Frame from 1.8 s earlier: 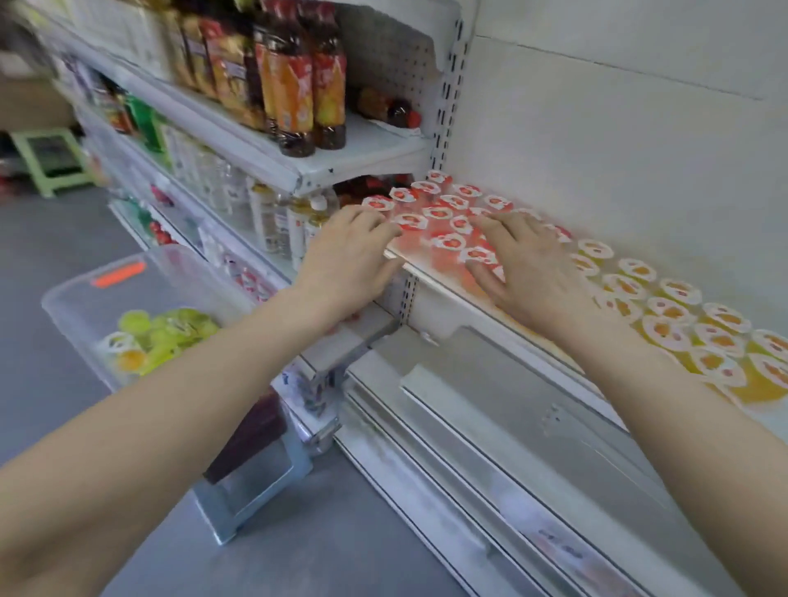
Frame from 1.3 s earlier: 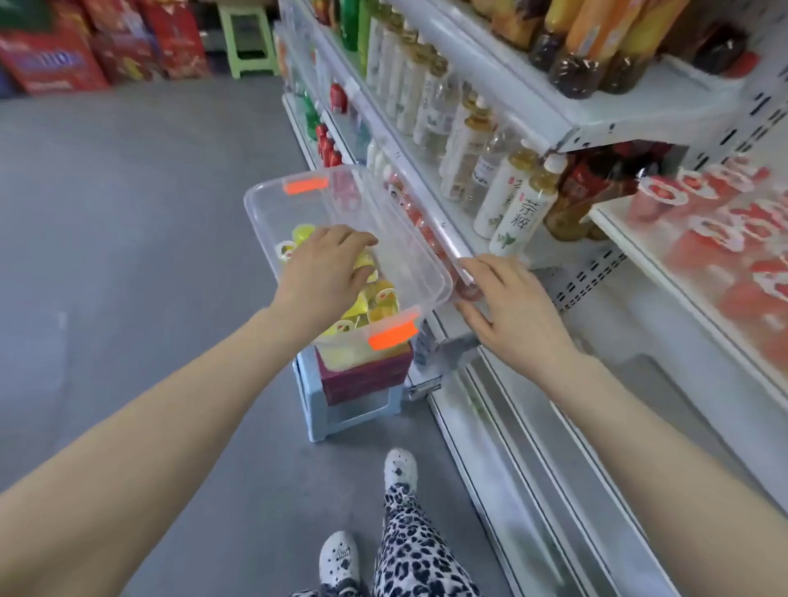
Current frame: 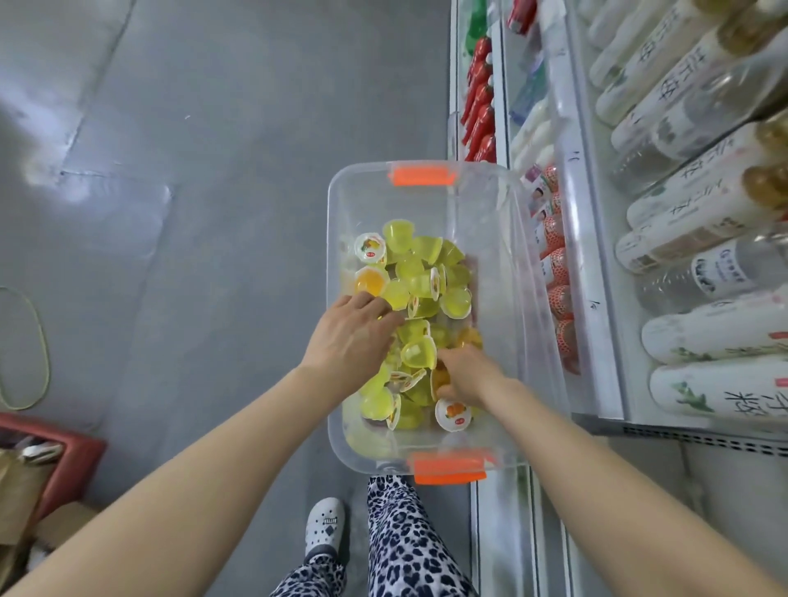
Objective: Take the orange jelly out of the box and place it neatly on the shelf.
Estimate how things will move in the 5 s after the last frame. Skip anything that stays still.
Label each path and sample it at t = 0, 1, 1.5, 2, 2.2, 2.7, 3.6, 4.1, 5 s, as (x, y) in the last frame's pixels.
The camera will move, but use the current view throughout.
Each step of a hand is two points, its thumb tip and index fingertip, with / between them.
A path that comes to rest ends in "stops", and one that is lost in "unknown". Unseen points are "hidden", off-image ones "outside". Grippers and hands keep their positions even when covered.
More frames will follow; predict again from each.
orange jelly cup: (371, 282) hidden hidden (464, 398) (565, 583) hidden hidden hidden hidden
orange jelly cup: (468, 337) (463, 298) (476, 292) (579, 454) outside hidden hidden hidden hidden
left hand: (393, 335)/(403, 314) (376, 291)/(383, 268) (393, 292)/(403, 265) (463, 440)/(471, 364) outside/(578, 537) unknown
right hand: (440, 389)/(440, 369) (478, 308)/(472, 267) (470, 308)/(485, 269) (547, 477)/(600, 466) outside unknown

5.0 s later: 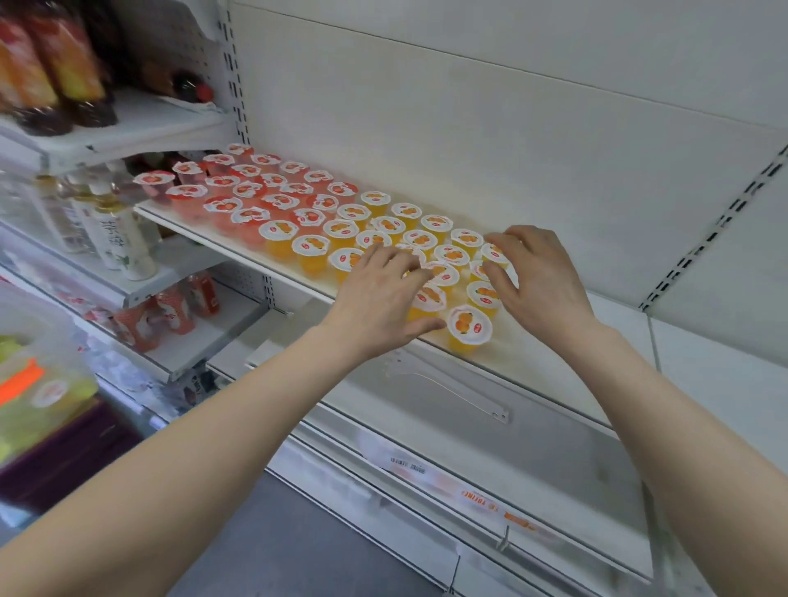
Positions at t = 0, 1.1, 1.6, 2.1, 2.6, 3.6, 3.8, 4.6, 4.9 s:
orange jelly cup: (49, 393) (49, 393) (49, 393) (49, 393) (49, 393) (49, 393) (49, 393) (47, 386) outside
left hand: (447, 319)/(427, 271) (255, 271)/(239, 236) outside outside outside outside outside (32, 390)/(48, 370) outside
right hand: (492, 264)/(495, 243) (332, 253)/(338, 228) (29, 280)/(37, 249) outside (21, 359)/(11, 351) (15, 370)/(5, 361) outside outside outside

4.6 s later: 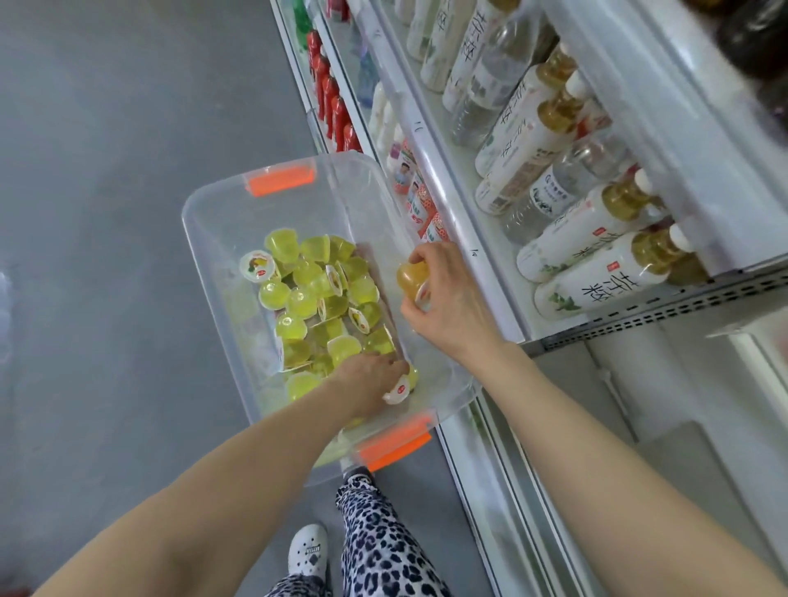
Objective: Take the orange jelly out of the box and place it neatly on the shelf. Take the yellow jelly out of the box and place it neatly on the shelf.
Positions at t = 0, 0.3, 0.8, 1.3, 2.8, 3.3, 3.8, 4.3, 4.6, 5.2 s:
orange jelly cup: (415, 281) (438, 325) outside hidden outside outside outside hidden hidden hidden
orange jelly cup: (396, 388) (376, 363) (644, 594) hidden hidden outside hidden hidden hidden hidden
left hand: (386, 390)/(402, 364) (375, 388)/(379, 340) outside/(660, 529) unknown
right hand: (407, 298)/(413, 266) (430, 343)/(438, 306) outside unknown

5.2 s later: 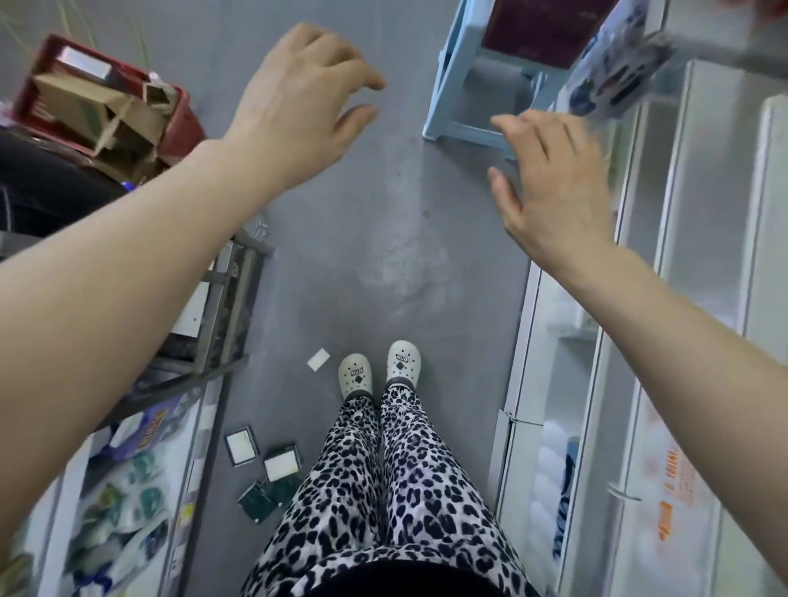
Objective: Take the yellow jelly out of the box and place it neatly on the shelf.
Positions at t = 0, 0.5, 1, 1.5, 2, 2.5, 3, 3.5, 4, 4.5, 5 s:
left hand: (372, 93)/(373, 69) outside outside outside outside outside outside outside outside unknown
right hand: (504, 165)/(509, 116) (561, 54)/outside outside outside outside outside outside outside outside unknown

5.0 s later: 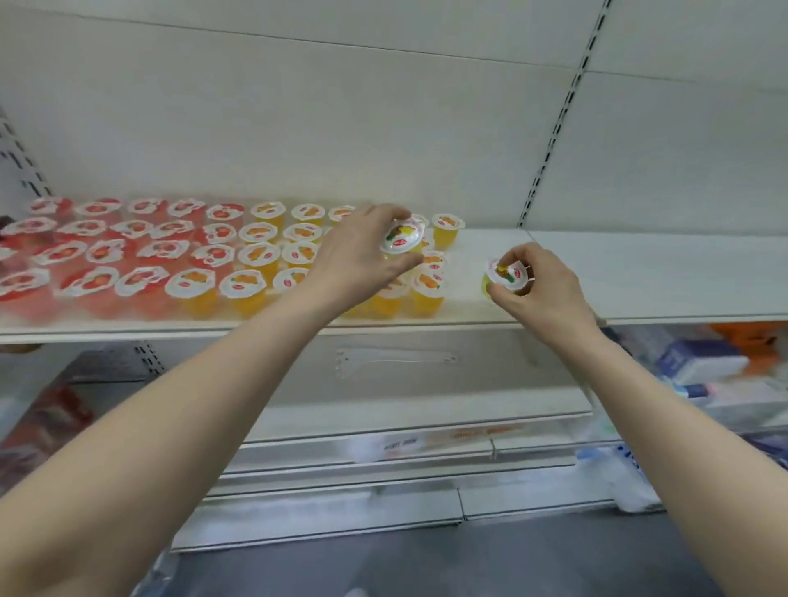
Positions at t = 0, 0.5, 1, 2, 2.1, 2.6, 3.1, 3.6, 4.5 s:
yellow jelly cup: (507, 277) (461, 249) (452, 244) stops
yellow jelly cup: (403, 236) (383, 207) (398, 204) (466, 265) (466, 265) (461, 271) stops
left hand: (423, 256)/(408, 214) (404, 217)/(385, 185) (424, 214)/(400, 181) (480, 273)/(461, 254) (481, 273)/(462, 254) (478, 249)/(453, 237) (344, 262)/(312, 240) outside outside
right hand: (491, 287)/(503, 269) (452, 257)/(459, 245) (455, 255)/(455, 240) (485, 220)/(479, 209) (482, 219)/(478, 209) (479, 212)/(471, 199) (403, 230)/(391, 210) (83, 384)/(73, 347) outside

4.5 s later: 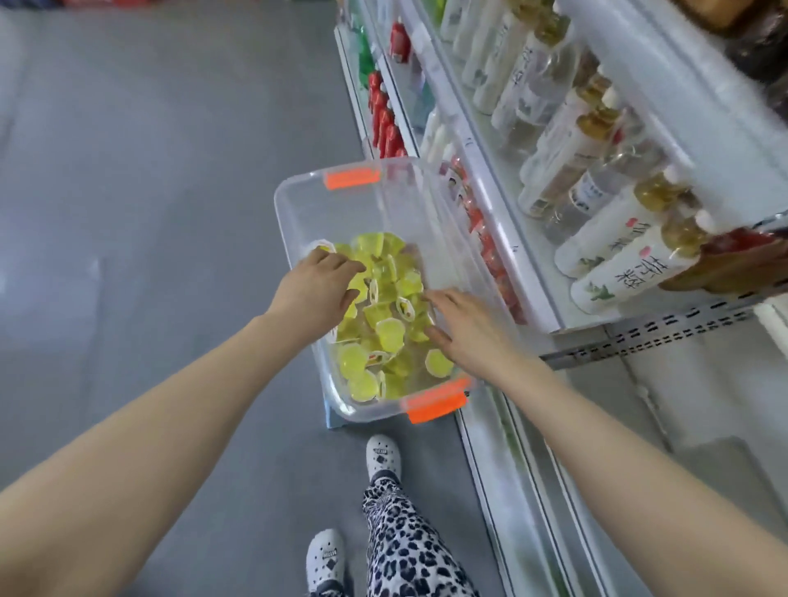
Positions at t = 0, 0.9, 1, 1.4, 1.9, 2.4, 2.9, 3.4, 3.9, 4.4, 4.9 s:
yellow jelly cup: hidden (418, 286) (418, 280) (423, 271) (422, 271) (471, 294) (721, 481) hidden hidden hidden hidden
yellow jelly cup: hidden hidden hidden hidden hidden (377, 261) (507, 388) outside hidden hidden hidden
left hand: (356, 290)/(360, 265) (348, 287)/(355, 270) (348, 276)/(353, 259) (351, 285)/(354, 273) (356, 270)/(347, 249) (355, 274)/(388, 245) (538, 425)/(527, 366) outside unknown
right hand: (428, 328)/(422, 295) (420, 307)/(416, 275) (425, 300)/(416, 268) (433, 288)/(424, 254) (428, 288)/(421, 252) (459, 315)/(472, 277) (678, 496)/(734, 437) unknown

